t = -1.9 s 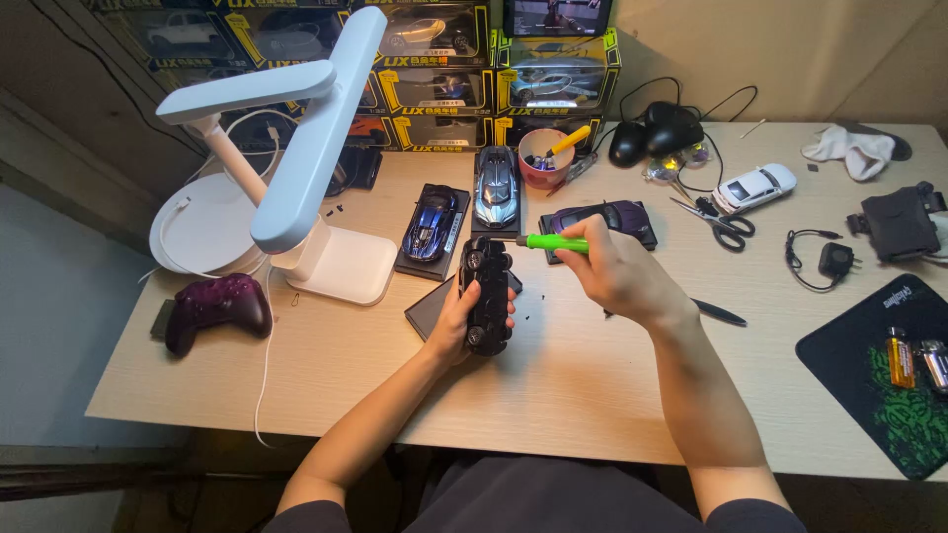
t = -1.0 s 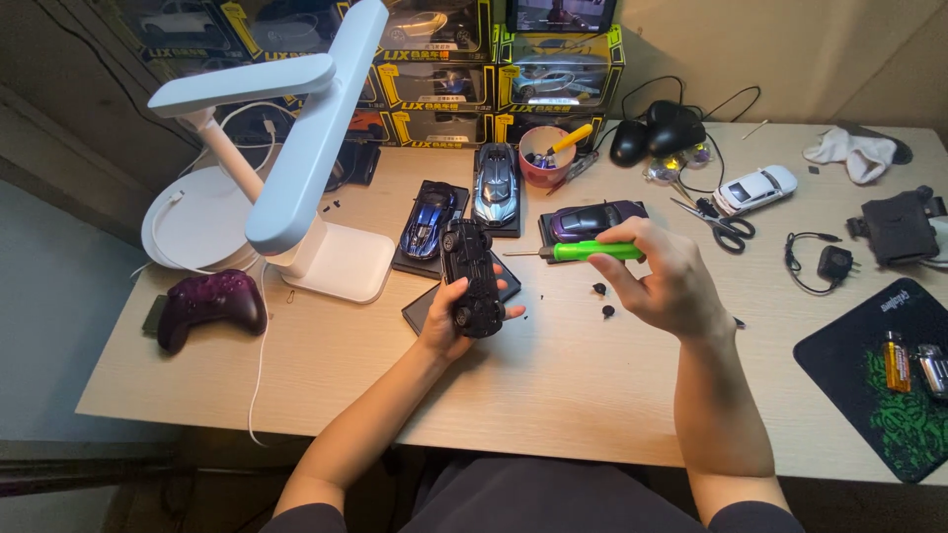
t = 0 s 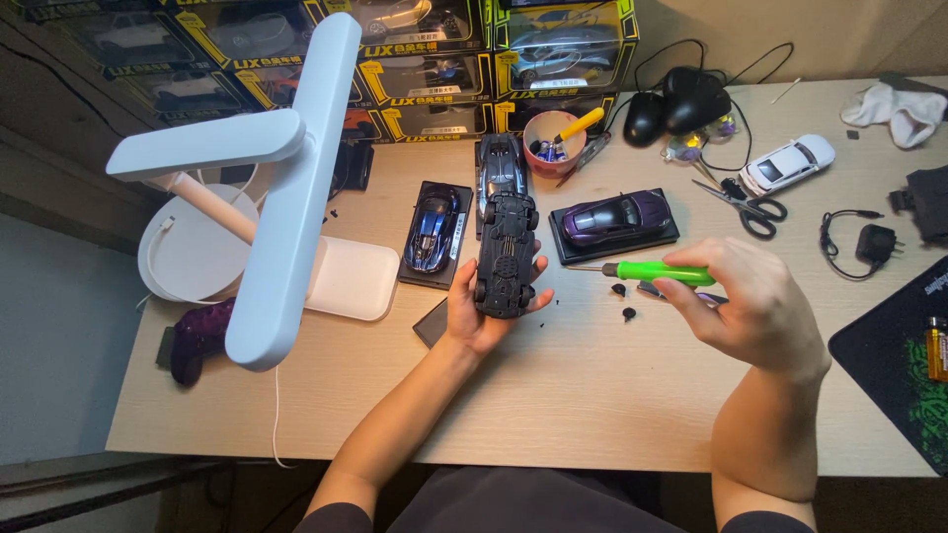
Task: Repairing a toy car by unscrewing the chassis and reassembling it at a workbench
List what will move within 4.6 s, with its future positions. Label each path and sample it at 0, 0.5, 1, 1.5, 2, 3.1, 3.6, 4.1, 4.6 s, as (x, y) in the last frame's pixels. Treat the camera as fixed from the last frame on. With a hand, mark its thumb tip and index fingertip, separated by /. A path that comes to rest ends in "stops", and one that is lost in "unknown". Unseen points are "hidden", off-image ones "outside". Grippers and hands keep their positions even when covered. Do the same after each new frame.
black toy car: (507, 258) (512, 273) (510, 288) (511, 271) (509, 269) (494, 261) (488, 260) (482, 257) (479, 257)
green-handled screwdriver: (646, 271) (640, 282) (612, 316) (590, 305) (571, 304) (553, 309) (550, 304) stops
left hand: (475, 260)/(521, 236) (477, 272)/(526, 252) (483, 292)/(516, 271) (506, 292)/(524, 260) (505, 289)/(524, 260) (503, 290)/(485, 247) (498, 283)/(476, 248) (493, 278)/(471, 246) (492, 278)/(466, 245)
right hand: (660, 283)/(671, 261) (654, 297)/(667, 275) (628, 330)/(637, 308) (603, 323)/(609, 301) (586, 323)/(591, 295) (564, 319)/(554, 305) (555, 302)/(588, 297) (550, 312)/(563, 292) (548, 309)/(577, 296)

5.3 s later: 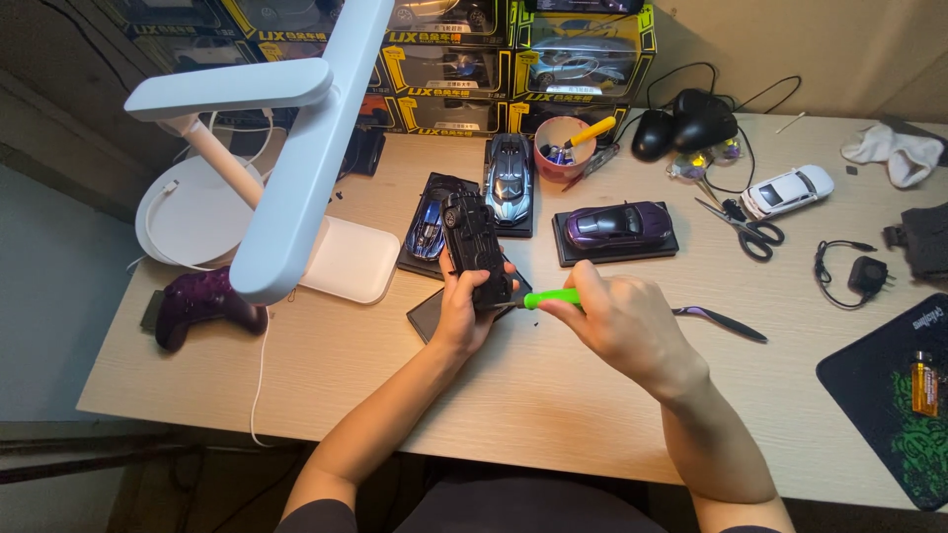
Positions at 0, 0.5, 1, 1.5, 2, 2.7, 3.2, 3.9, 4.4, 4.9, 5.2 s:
black toy car: (476, 250) (473, 246) (470, 246) (468, 248) (461, 243) (459, 245) (456, 241) (475, 251) (473, 251) (465, 246) (464, 246)
left hand: (488, 272)/(464, 240) (486, 269)/(464, 238) (483, 268)/(458, 236) (483, 269)/(456, 236) (477, 268)/(446, 232) (477, 269)/(441, 233) (474, 270)/(442, 236) (488, 270)/(464, 239) (484, 265)/(459, 236) (479, 265)/(450, 236) (481, 266)/(450, 237)
right hand: (547, 306)/(573, 290) (549, 311)/(563, 289) (548, 318)/(565, 305) (549, 321)/(564, 300) (549, 317)/(574, 305) (539, 302)/(571, 298) (537, 306)/(576, 311) (563, 294)/(569, 274) (568, 299)/(583, 288) (552, 306)/(589, 300) (551, 301)/(582, 290)

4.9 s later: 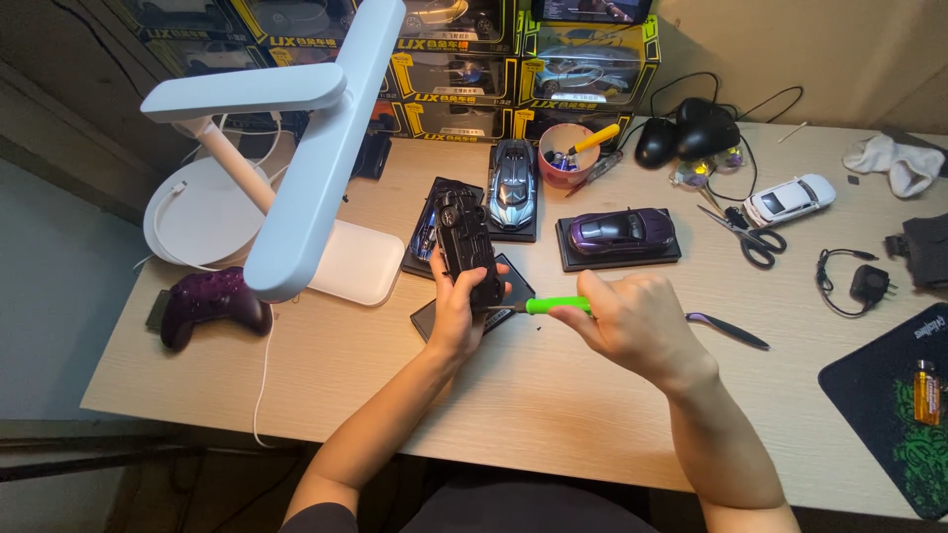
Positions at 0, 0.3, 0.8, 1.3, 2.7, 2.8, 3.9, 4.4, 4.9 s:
right hand: (555, 308)/(592, 303) (554, 303)/(585, 293) (560, 326)/(564, 302) (559, 318)/(567, 301) (568, 308)/(559, 296) (570, 308)/(561, 299) (553, 310)/(587, 304) (559, 314)/(575, 284) (566, 323)/(577, 297)

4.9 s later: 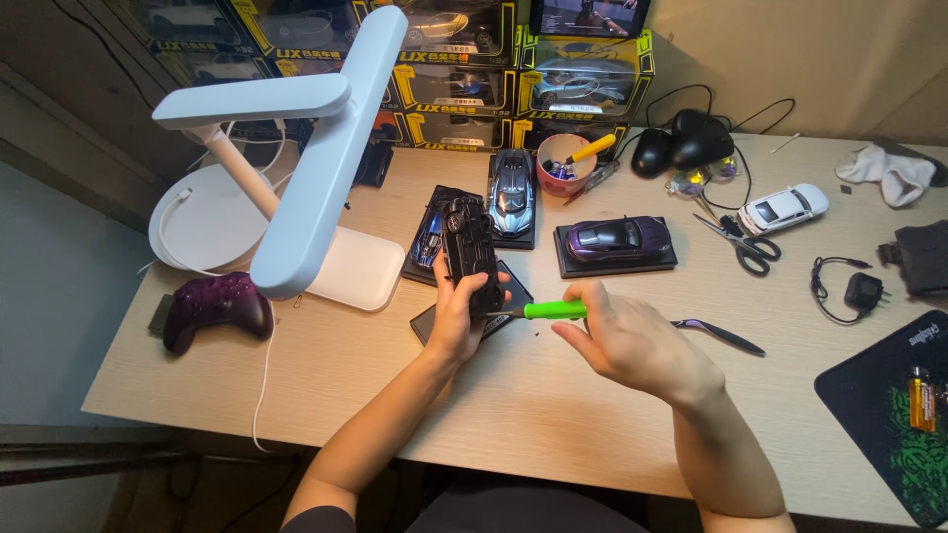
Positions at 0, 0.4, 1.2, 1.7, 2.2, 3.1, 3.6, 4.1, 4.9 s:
black toy car: (471, 256) (465, 255) (440, 254) (451, 252) (458, 254) stops
left hand: (483, 275)/(456, 243) (480, 276)/(446, 243) (461, 274)/(414, 241) (464, 269)/(428, 236) (473, 289)/(440, 236) stops
right hand: (564, 329)/(574, 303) (547, 314)/(582, 312) (540, 312)/(564, 301) (559, 325)/(566, 309) (545, 323)/(565, 312) (556, 333)/(556, 317) (544, 327)/(572, 316) (544, 318)/(587, 324) (546, 320)/(587, 326)

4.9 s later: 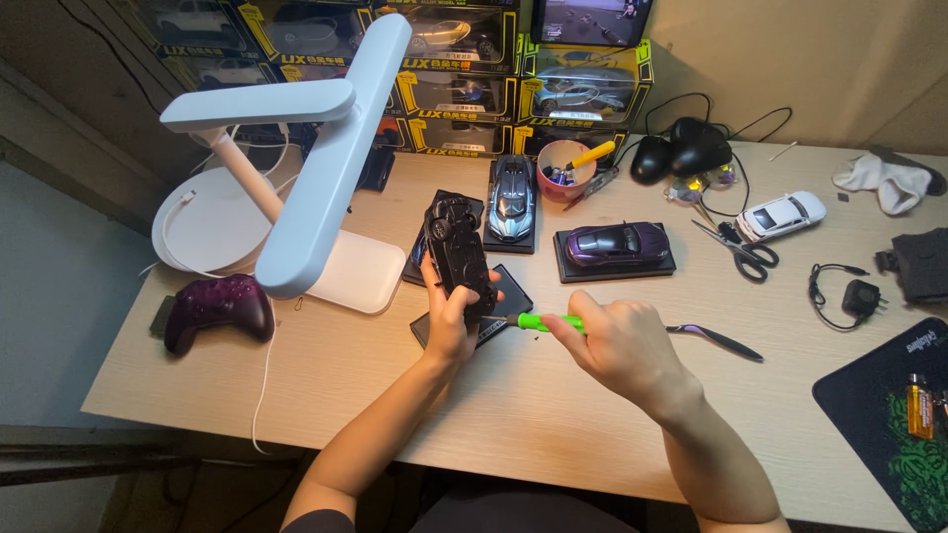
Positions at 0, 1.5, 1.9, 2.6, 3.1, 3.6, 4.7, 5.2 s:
black toy car: (461, 259) (462, 259) (463, 259) (464, 263) (456, 279) (452, 283) (479, 304) (476, 304)
green-handled screwdriver: (541, 321) (541, 322) (549, 320) (708, 332) (702, 402) (690, 380) (690, 367) (690, 367)
left hand: (476, 293)/(439, 243) (472, 281)/(448, 247) (473, 281)/(449, 247) (443, 262)/(458, 246) (435, 283)/(449, 259) (447, 288)/(443, 258) (491, 327)/(473, 273) (488, 327)/(465, 271)
right hand: (546, 322)/(587, 329) (553, 336)/(573, 325) (562, 328)/(580, 320) (730, 353)/(727, 327) (731, 423)/(724, 402) (709, 398)/(712, 381) (712, 379)/(714, 371) (705, 380)/(705, 371)

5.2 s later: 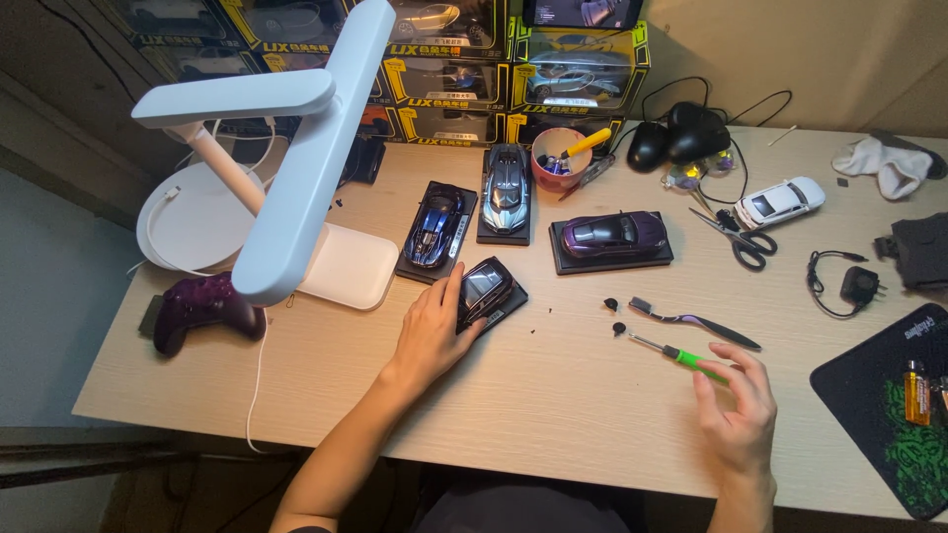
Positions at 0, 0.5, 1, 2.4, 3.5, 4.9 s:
black toy car: (471, 298) (468, 300) (470, 299) (474, 297) (519, 259) (510, 266)
black rectangular display base: (470, 308) (470, 308) (470, 308) (470, 308) (536, 282) (536, 280)
left hand: (483, 321)/(459, 265) (489, 329)/(454, 262) (488, 330)/(455, 264) (493, 339)/(463, 272) (547, 309)/(496, 227) (541, 327)/(487, 237)
right hand: (702, 372)/(702, 363) (697, 373)/(697, 363) (691, 373)/(691, 361) (687, 374)/(685, 361) (548, 278)/(537, 248) (533, 280)/(543, 243)

